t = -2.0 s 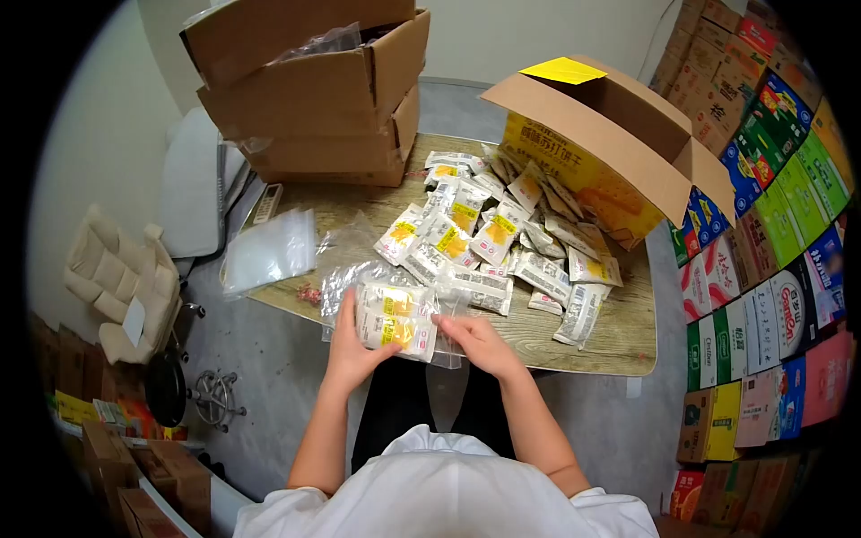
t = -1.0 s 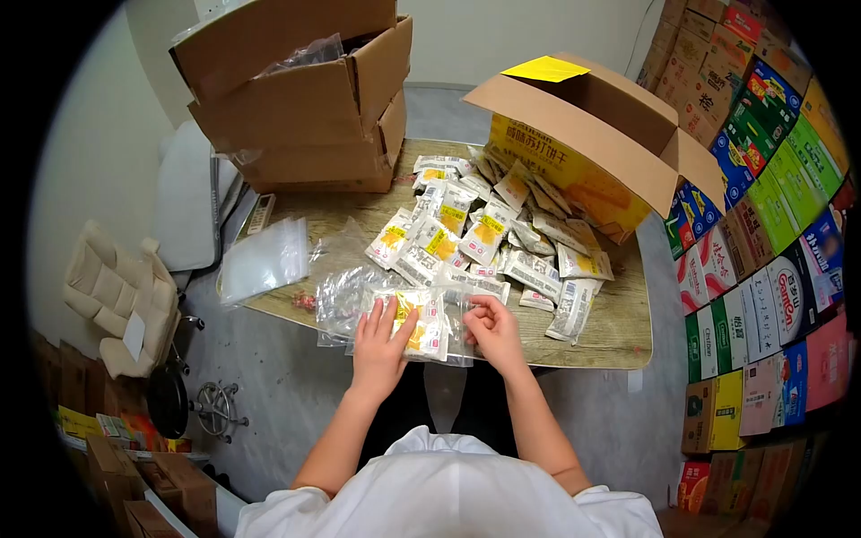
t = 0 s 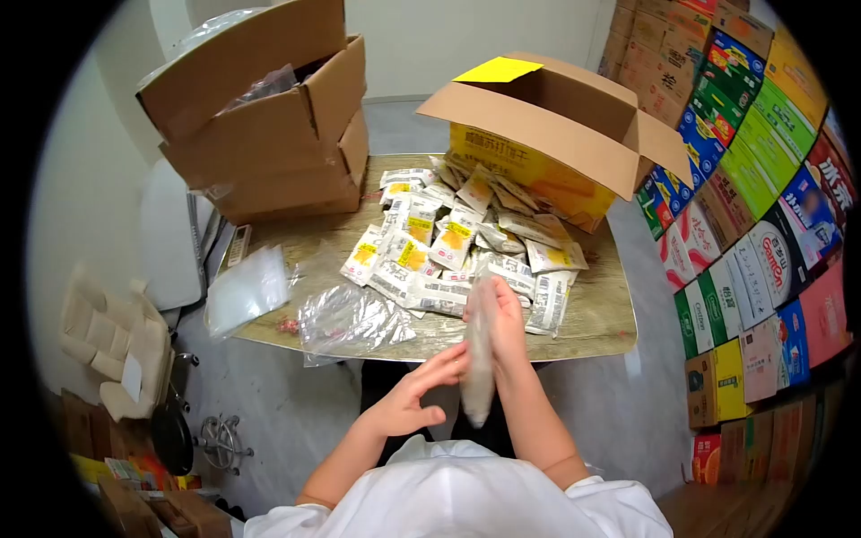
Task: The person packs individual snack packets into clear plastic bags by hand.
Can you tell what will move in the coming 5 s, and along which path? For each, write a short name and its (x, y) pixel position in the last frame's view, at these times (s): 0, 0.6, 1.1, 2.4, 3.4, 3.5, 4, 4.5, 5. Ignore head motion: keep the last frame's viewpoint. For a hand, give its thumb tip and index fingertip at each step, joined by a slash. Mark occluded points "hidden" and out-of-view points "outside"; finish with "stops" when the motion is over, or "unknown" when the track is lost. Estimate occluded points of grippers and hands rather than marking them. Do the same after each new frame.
clear zip bag filled with snack packets: (479, 347) (482, 355) (444, 310) (458, 327) (451, 321) (451, 323) (442, 314) (459, 298) (556, 259)
left hand: (450, 407)/(467, 365) (455, 380)/(455, 363) (412, 325)/(404, 299) (453, 319)/(455, 307) (393, 299)/(391, 299) (388, 300)/(386, 299) (387, 297)/(380, 289) (457, 364)/(453, 332) (496, 370)/(501, 307)
right hand: (482, 283)/(476, 290) (449, 304)/(445, 314) (485, 276)/(475, 279) (472, 305)/(474, 308) (508, 288)/(507, 293) (508, 287)/(507, 291) (467, 317)/(473, 291) (488, 297)/(484, 281) (519, 303)/(532, 280)

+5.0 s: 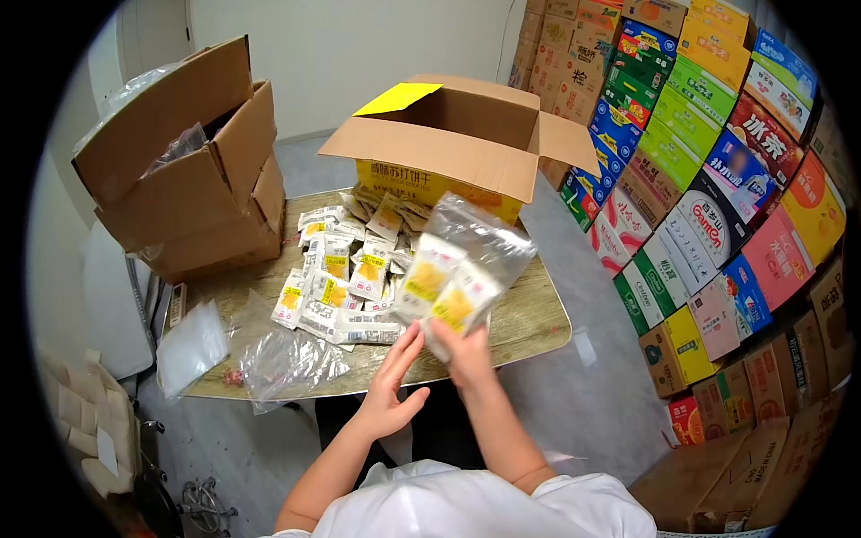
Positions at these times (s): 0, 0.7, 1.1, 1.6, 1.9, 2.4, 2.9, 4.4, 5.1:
clear zip bag filled with snack packets: (460, 273) (528, 287) stops
clear plastic zip bag: (295, 360) (295, 360) (295, 360) (281, 359) (278, 360) (286, 383) (289, 362) (298, 378) (310, 384)
white and yellow snack packet: (369, 327) (369, 327) (369, 327) (369, 327) (369, 327) (369, 327) (369, 327) (371, 344) (347, 343)
left hand: (425, 388)/(415, 329) (317, 368)/(321, 359) (303, 379)/(276, 357) (289, 372)/(287, 376) (331, 371)/(328, 366) (324, 368)/(324, 376) (307, 374)/(309, 386) (331, 366)/(333, 375) (350, 366)/(349, 374)
right hand: (434, 321)/(445, 297) (539, 304)/(552, 285) (424, 330)/(426, 321) (390, 351)/(388, 348) (333, 377)/(321, 354) (327, 364)/(327, 362) (351, 362)/(345, 356) (385, 318)/(390, 303) (373, 329)/(380, 319)

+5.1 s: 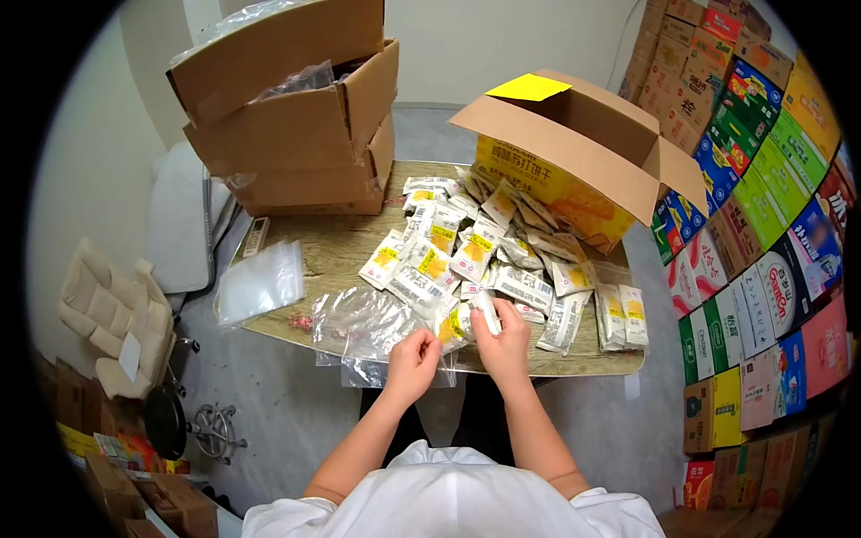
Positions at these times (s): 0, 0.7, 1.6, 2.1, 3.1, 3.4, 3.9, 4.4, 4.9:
clear plastic zip bag: (396, 351) (403, 348) (407, 335) (407, 338) stops
white and yellow snack packet: (463, 321) (471, 339) (425, 321) stops
white and yellow snack packet: (562, 321) (562, 321) (562, 321) (562, 321) (499, 340) (495, 347) (454, 339) (499, 320) (522, 318)
left hand: (438, 342)/(434, 350) (454, 335)/(447, 338) (454, 334)/(454, 340) (447, 326)/(446, 336) (489, 360)/(489, 354) (489, 374)/(488, 358) (468, 348)/(464, 334) (474, 338)/(470, 338) (478, 351)/(470, 340)
right hand: (477, 312)/(485, 303) (473, 344)/(475, 334) (446, 344)/(435, 338) (511, 321)/(517, 308) (509, 320)/(493, 305) (516, 316)/(492, 317) (475, 344)/(473, 326) (523, 328)/(519, 322) (542, 331)/(552, 316)

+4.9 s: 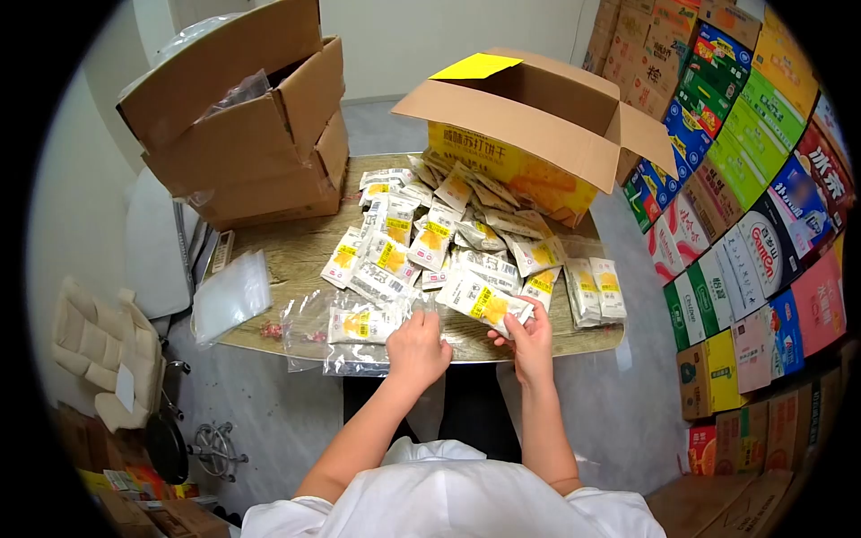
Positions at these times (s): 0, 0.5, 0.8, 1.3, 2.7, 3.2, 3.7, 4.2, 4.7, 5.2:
clear plastic zip bag: (374, 338) (373, 336) (373, 336) (373, 341) (363, 322) stops
white and yellow snack packet: (483, 303) (481, 315) (474, 323) (436, 334) (341, 341) (349, 334) stops
white and yellow snack packet: (538, 254) (538, 254) (538, 254) (538, 254) (538, 254) (538, 254) (547, 262) (493, 294) (461, 320) (445, 325)
left hand: (443, 341)/(433, 331) (417, 327)/(413, 337) (420, 326)/(417, 338) (429, 329)/(424, 338) (419, 319)/(413, 323) (409, 313)/(405, 314) (422, 318)/(418, 320) (409, 321)/(406, 328) (411, 316)/(418, 312) (418, 325)/(435, 325)
right hand: (506, 315)/(516, 298) (508, 327)/(520, 302) (498, 332)/(510, 305) (452, 335)/(454, 308) (392, 341)/(384, 329) (502, 291)/(503, 273) (542, 272)/(540, 253) (506, 316)/(515, 313) (489, 333)/(501, 300) (473, 326)/(468, 316)

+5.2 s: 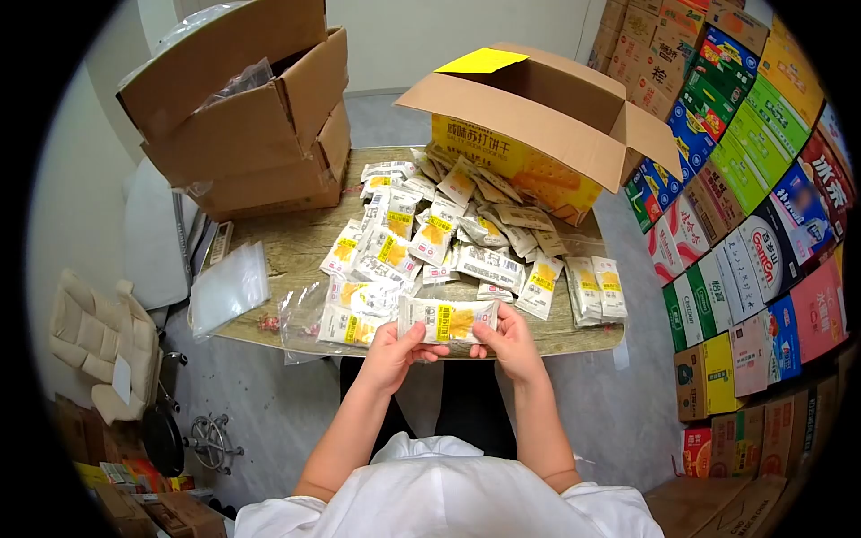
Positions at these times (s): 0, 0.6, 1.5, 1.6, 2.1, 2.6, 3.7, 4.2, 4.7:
white and yellow snack packet: (447, 321) (482, 301) (456, 315) (444, 313) (390, 301) (377, 299) stops
white and yellow snack packet: (490, 266) (490, 266) (490, 266) (490, 266) (490, 266) (490, 266) (461, 315) (438, 308) (445, 311)
left hand: (419, 321)/(436, 321) (451, 335)/(431, 323) (424, 320)/(418, 325) (426, 321)/(420, 327) (435, 324)/(426, 329) (423, 317)/(419, 318) (421, 308)/(427, 299) (405, 309)/(418, 306) (412, 310)/(422, 307)
right hand: (475, 323)/(470, 313) (513, 302)/(504, 297) (486, 311)/(485, 297) (471, 313)/(475, 298) (429, 312)/(430, 295) (431, 310)/(428, 300) (474, 328)/(463, 309) (466, 327)/(461, 306) (480, 311)/(469, 314)

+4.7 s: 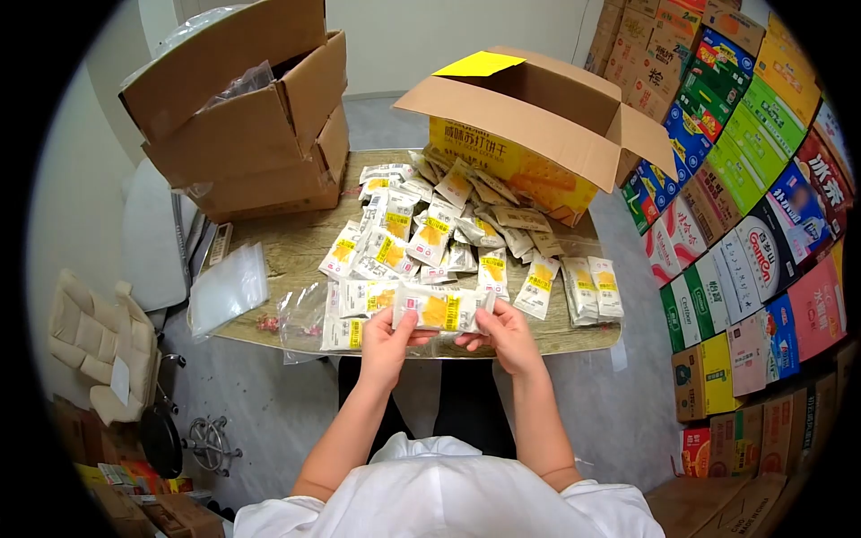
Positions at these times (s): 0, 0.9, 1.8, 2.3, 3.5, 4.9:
clear plastic zip bag: (370, 317) (370, 317) (379, 317) (377, 318) (375, 319) (421, 324)
white and yellow snack packet: (443, 309) (478, 323) (473, 319) (406, 323) hidden hidden
left hand: (410, 309)/(419, 306) (448, 342)/(444, 328) (431, 326)/(423, 334) (431, 329)/(422, 338) (414, 367)/(414, 314) (351, 295)/(400, 282)
right hand: (477, 310)/(466, 313) (502, 317)/(497, 300) (501, 320)/(498, 301) (430, 325)/(422, 316) (422, 326)/(425, 321) (472, 274)/(465, 275)

